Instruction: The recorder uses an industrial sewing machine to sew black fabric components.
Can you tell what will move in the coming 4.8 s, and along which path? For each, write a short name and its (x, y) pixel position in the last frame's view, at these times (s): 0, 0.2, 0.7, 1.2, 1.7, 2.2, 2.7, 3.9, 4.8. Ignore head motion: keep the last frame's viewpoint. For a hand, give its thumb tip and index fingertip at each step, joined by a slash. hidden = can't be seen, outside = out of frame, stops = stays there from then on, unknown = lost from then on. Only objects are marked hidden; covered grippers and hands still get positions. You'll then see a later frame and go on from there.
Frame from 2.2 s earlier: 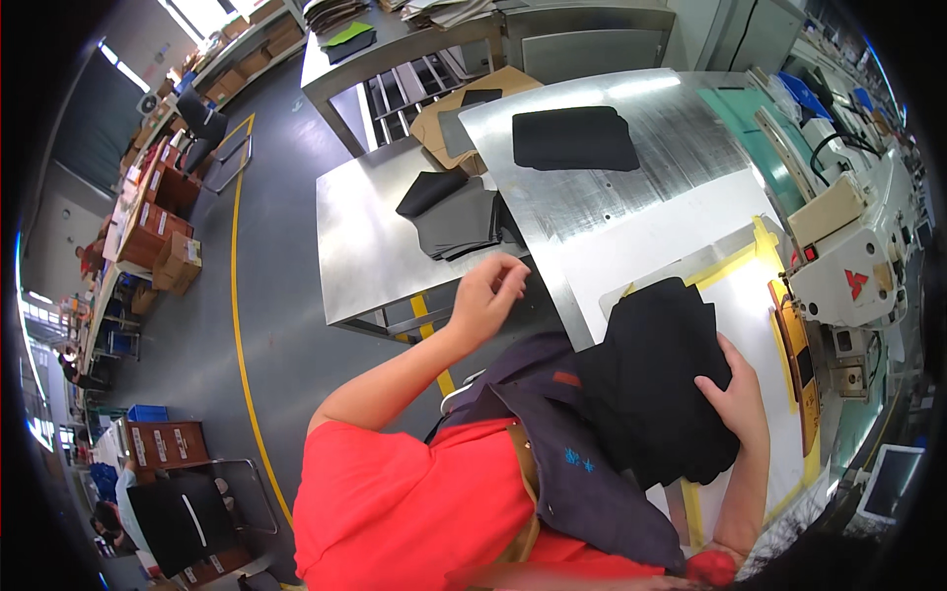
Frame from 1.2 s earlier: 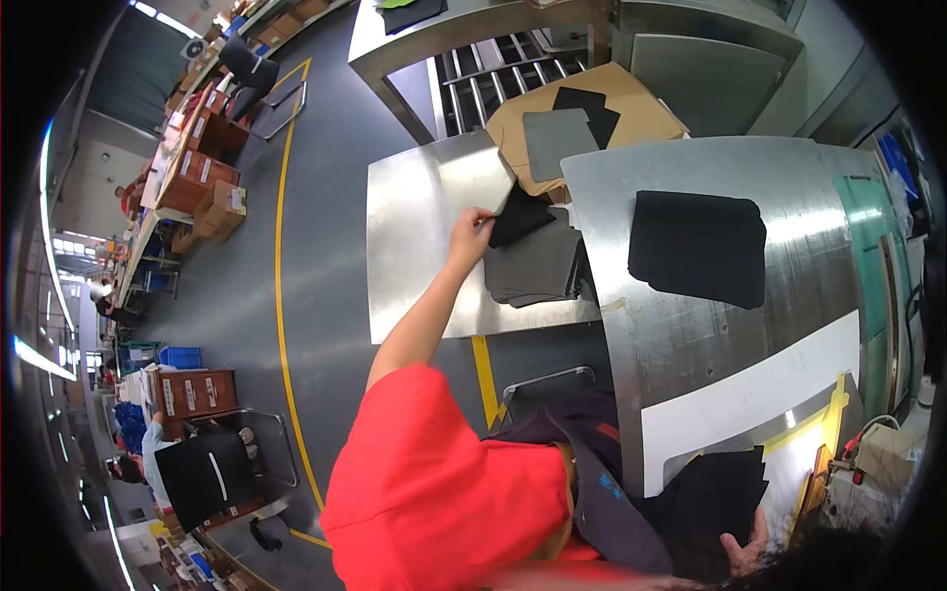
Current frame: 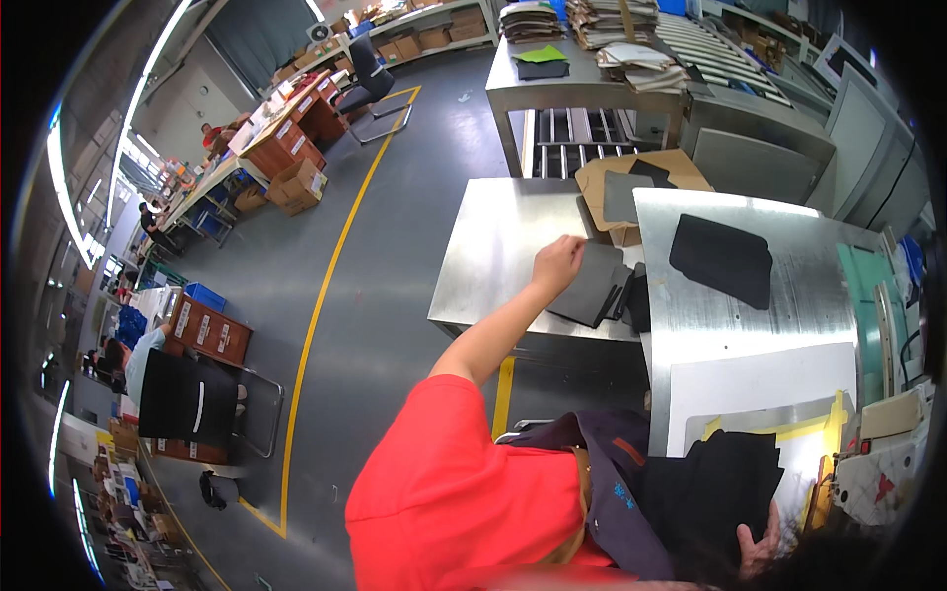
large stack of black fabric panels: (713, 499) (707, 512) (684, 523) (706, 523) (699, 528) (696, 541) (696, 524) stops
black fabric panel with grey backing: hidden hidden hidden hidden (713, 528) outside (743, 556) (759, 531) (766, 522)
left hand: (578, 247)/(580, 241) (708, 285)/(715, 279) (720, 523)/(749, 511) (744, 495)/(756, 496) (740, 491)/(754, 493) (697, 510)/(726, 524) (789, 484)/(793, 482) (753, 513)/(791, 504) (750, 509)/(791, 502)
right hand: (737, 531)/(769, 497) (736, 541)/(767, 508) (717, 542)/(746, 525) (740, 537)/(738, 535) (732, 511)/(746, 509) outside (772, 542)/(774, 537) (793, 509)/(795, 522) (760, 535)/(787, 530)

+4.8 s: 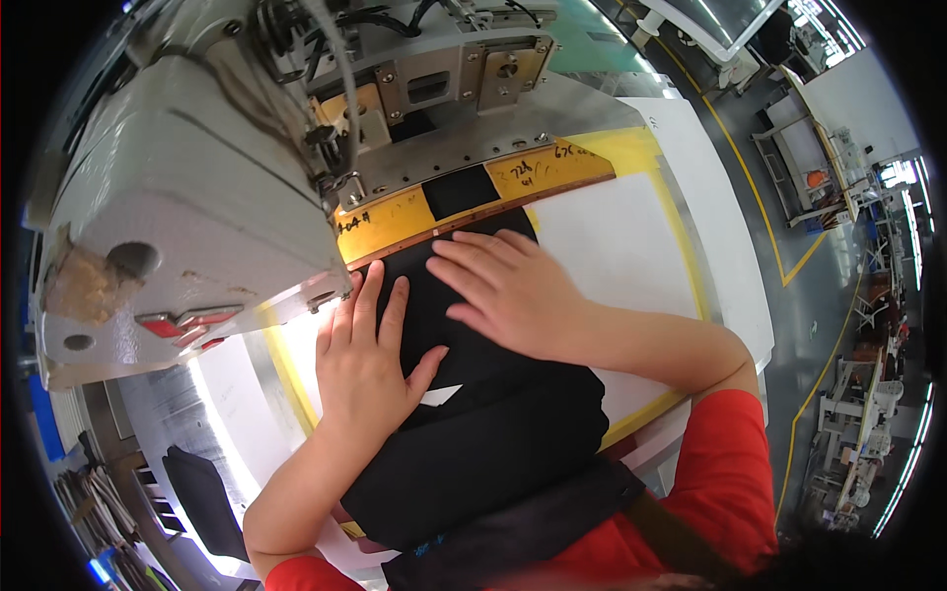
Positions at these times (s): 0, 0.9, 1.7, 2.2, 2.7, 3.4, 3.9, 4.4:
black fabric panel with grey backing: (444, 310) (441, 318) (442, 315) (447, 311) (443, 320) (443, 323) (470, 314) (439, 322)
right hand: (466, 300)/(446, 257) (460, 310)/(443, 254) (468, 308)/(450, 253) (475, 304)/(454, 250) (471, 307)/(442, 255) (484, 303)/(460, 252) (522, 300)/(500, 249) (529, 293)/(503, 243)

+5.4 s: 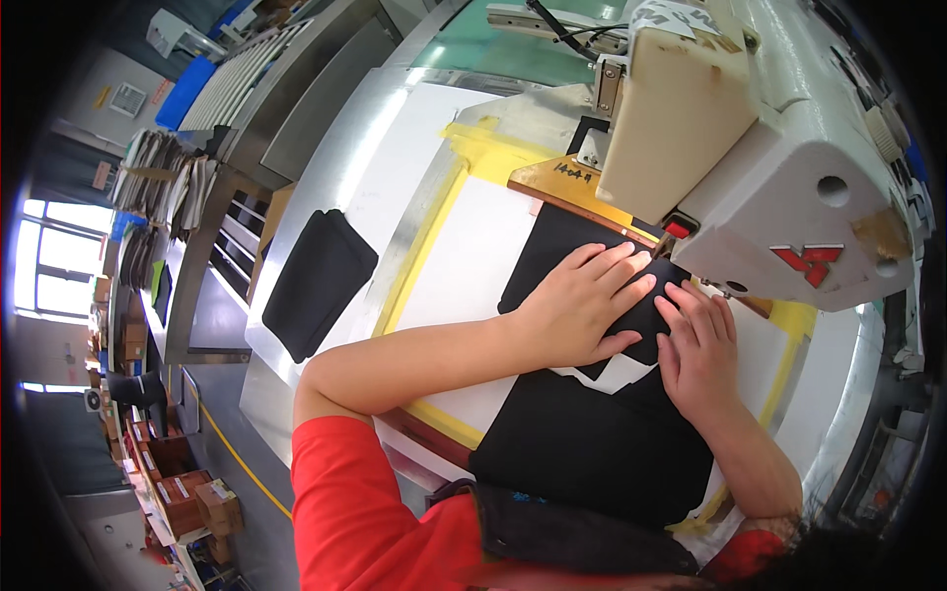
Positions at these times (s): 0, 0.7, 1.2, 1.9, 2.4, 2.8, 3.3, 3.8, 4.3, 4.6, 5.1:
black fabric panel with grey backing: (592, 284) (595, 277) (705, 328) (771, 373) (739, 557) hidden hidden hidden hidden hidden hidden
black rounded fabric piece: (318, 284) (325, 275) (317, 269) (519, 280) (509, 248) (515, 268) (482, 249) (554, 266) (524, 259) (518, 263) (538, 244)
left hand: (635, 337)/(651, 277) (306, 247)/(289, 244) (275, 245)/(278, 239) (493, 248)/(481, 232) (466, 207)/(463, 177) (472, 243)/(483, 210) (445, 228)/(468, 188) (465, 243)/(473, 231) (482, 258)/(482, 217) (497, 227)/(488, 205) (457, 198)/(447, 187)
right hand: (666, 339)/(665, 302) (587, 347)/(583, 305) (684, 358)/(684, 332) (814, 430)/(824, 427) (720, 554)/(732, 547) (796, 506)/(802, 500) (525, 309)/(512, 293) (611, 304)/(607, 285) (549, 320)/(536, 302) (559, 320)/(543, 302) (601, 279)/(596, 266)

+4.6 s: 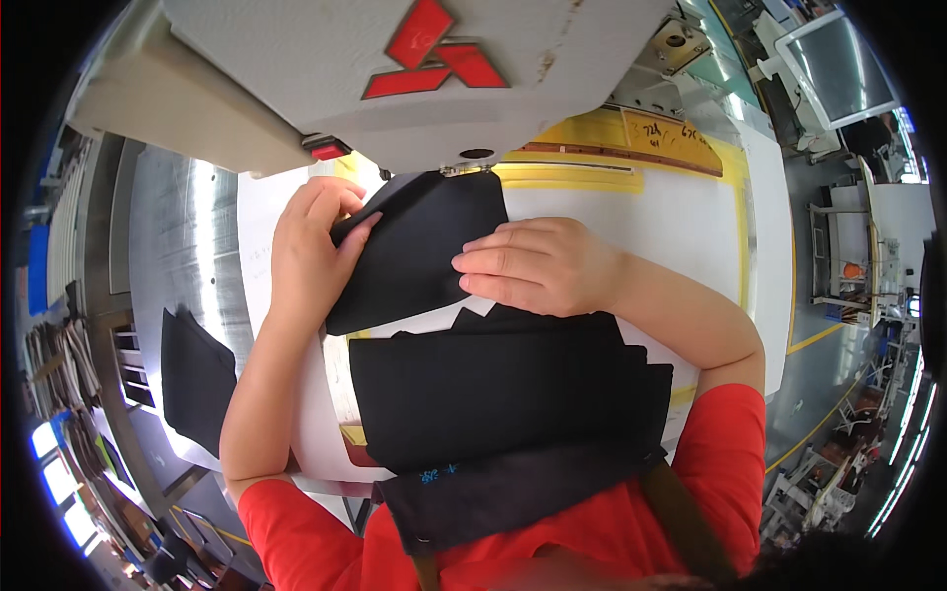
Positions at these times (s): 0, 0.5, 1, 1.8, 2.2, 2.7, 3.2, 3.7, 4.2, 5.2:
black rounded fabric piece: (414, 251) (429, 213) (590, 131) (599, 133) stops
black fabric panel: hidden hidden hidden hidden hidden hidden hidden hidden (518, 335) (544, 263)
left hand: (366, 219)/(344, 201) (305, 212)/(288, 208) (515, 265)/(528, 194) (506, 257)/(510, 191) (506, 257)/(512, 191) (517, 261)/(521, 197) (518, 262)/(517, 196) (506, 256)/(508, 190) (482, 371)/(480, 346) (512, 275)/(520, 232)
right hand: (492, 286)/(465, 278) (511, 215)/(499, 203) (570, 233)/(585, 168) (566, 238)/(587, 178) (566, 238)/(584, 180) (576, 240)/(591, 182) (576, 239)/(594, 182) (572, 241)/(591, 188) (554, 366)/(550, 338) (512, 184)/(542, 183)

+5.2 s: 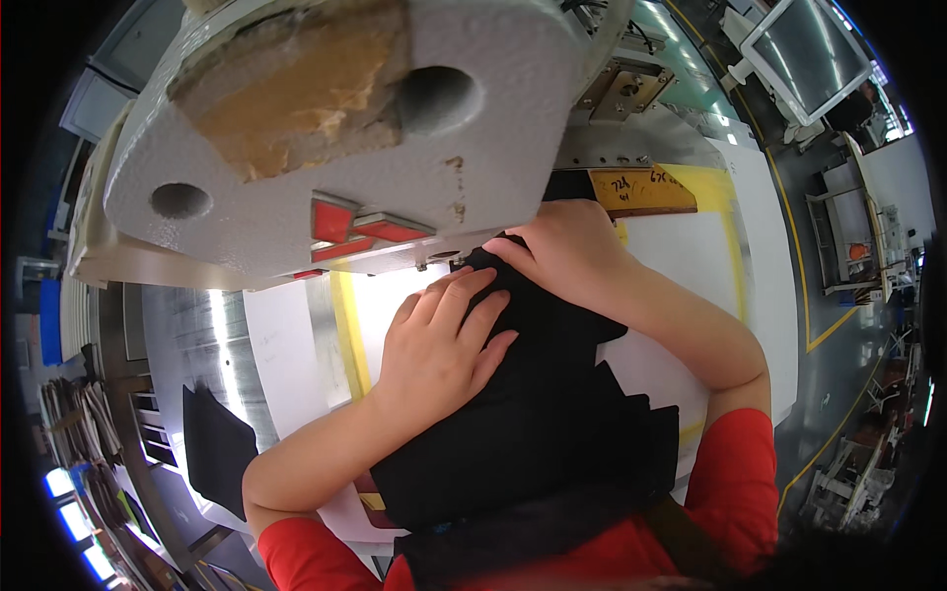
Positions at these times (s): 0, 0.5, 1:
left hand: (503, 341)/(504, 300) (497, 334)/(484, 272) (496, 330)/(484, 261)
right hand: (494, 250)/(524, 244) (481, 236)/(507, 232) (506, 235)/(536, 223)

